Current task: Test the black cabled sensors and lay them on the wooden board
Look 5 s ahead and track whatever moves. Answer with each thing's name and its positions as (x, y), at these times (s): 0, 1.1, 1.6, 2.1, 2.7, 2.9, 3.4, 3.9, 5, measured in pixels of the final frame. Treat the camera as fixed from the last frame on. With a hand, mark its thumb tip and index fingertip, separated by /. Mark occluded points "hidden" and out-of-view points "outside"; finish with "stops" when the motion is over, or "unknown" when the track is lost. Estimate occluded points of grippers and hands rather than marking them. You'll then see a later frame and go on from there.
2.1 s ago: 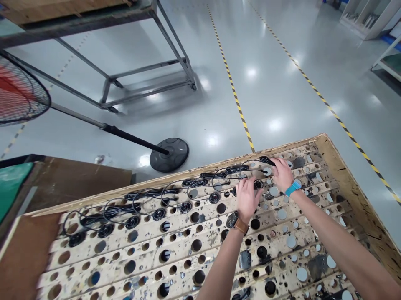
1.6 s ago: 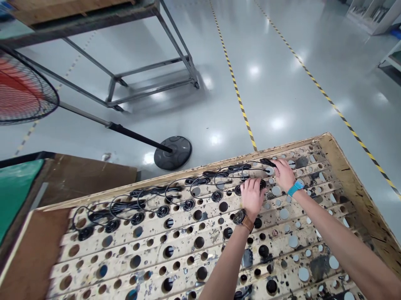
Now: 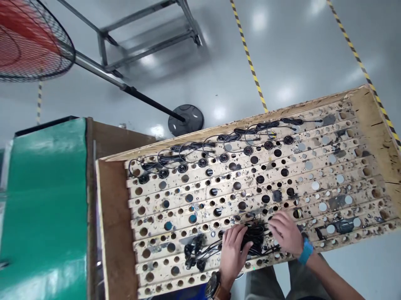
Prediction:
black cabled sensor: (256, 228) (233, 222) (251, 203) (308, 187) (368, 151) (360, 134) (335, 118) (313, 114) (300, 122)
left hand: (248, 241)/(248, 229) (209, 250)/(212, 249) (201, 245)/(208, 246) (260, 226)/(262, 228) (313, 168)/(314, 169) (313, 142)/(310, 143) (305, 131)/(301, 132) (317, 146)/(314, 132) (313, 149)/(311, 134)
right hand: (271, 228)/(266, 224) (235, 232)/(236, 236) (254, 206)/(254, 209) (312, 188)/(310, 191) (377, 151)/(371, 156) (376, 132)/(370, 138) (358, 110)/(352, 117) (327, 108)/(321, 109) (307, 126)/(303, 114)

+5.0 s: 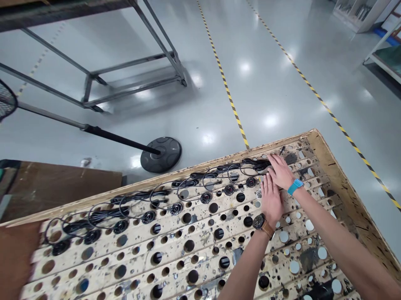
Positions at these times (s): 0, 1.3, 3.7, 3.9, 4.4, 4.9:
black cabled sensor: hidden outside (268, 251) (305, 185) (291, 148) (284, 147)
left hand: (280, 193)/(275, 176) outside unknown
right hand: (270, 168)/(266, 155) outside (262, 266)/(258, 254) (305, 192)/(301, 184) (298, 149)/(292, 143) (292, 147)/(284, 142)

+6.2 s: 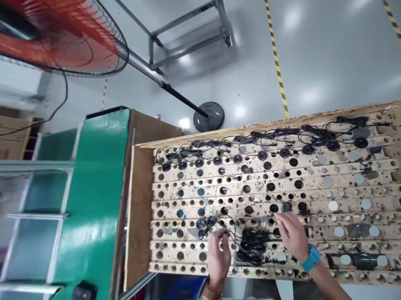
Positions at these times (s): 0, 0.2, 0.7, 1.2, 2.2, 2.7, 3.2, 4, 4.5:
black cabled sensor: (252, 247) (252, 247) (256, 245) (292, 236) (378, 141) (348, 120) (334, 124) (331, 129) (334, 128)
left hand: (226, 237)/(227, 232) (208, 235)/(202, 227) (209, 230)/(209, 219) (275, 206)/(268, 190) unknown
right hand: (281, 222)/(274, 215) (243, 237)/(243, 236) (246, 262)/(241, 259) (320, 240)/(316, 229) outside outside/(388, 111) outside/(400, 110) (375, 140)/(385, 134) (376, 139)/(383, 137)

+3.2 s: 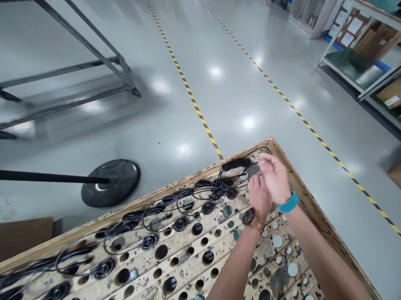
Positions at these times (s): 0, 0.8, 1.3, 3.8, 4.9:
left hand: (267, 181)/(267, 175) (217, 178)/(216, 173) (239, 171)/(243, 163) outside (195, 281)/(186, 249)
right hand: (260, 163)/(259, 157) (268, 174)/(274, 166) (268, 174)/(275, 168) outside/(205, 277) unknown

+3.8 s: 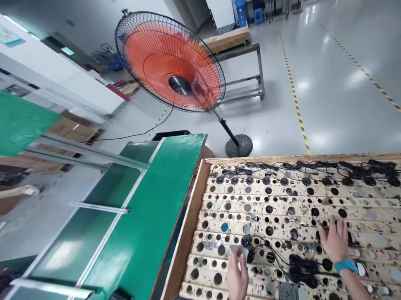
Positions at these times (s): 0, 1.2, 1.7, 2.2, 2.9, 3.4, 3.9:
black cabled sensor: (302, 264) (302, 264) (302, 264) (302, 264) (302, 264) (301, 260) (288, 245)
left hand: (243, 254)/(242, 247) (350, 206)/(339, 189) outside (326, 292)/(323, 285) (265, 262)/(266, 251) (247, 245)/(249, 235) (238, 242)/(237, 239)

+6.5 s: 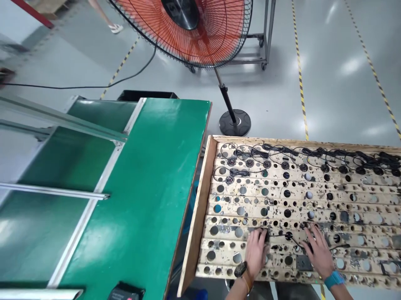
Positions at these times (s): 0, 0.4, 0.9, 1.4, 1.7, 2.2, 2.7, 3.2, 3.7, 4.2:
black cabled sensor: (305, 245) (308, 246) (305, 228) (303, 215) (291, 193) (266, 168) (268, 173) stops
left hand: (264, 246)/(267, 231) (268, 240)/(269, 234) (268, 234)/(267, 225) (272, 223)/(270, 218) (268, 216)/(265, 209) (248, 182)/(247, 183) (248, 181)/(249, 183) (246, 179)/(247, 185) (244, 180)/(241, 186) (246, 176)/(246, 168)
right hand: (304, 243)/(303, 229) (307, 251)/(307, 241) (310, 235)/(306, 232) (311, 224)/(309, 217) (297, 196)/(295, 190) (268, 167)/(265, 164) (271, 170)/(267, 169) (269, 177)/(266, 170) (251, 185)/(249, 178) (268, 176)/(265, 168)

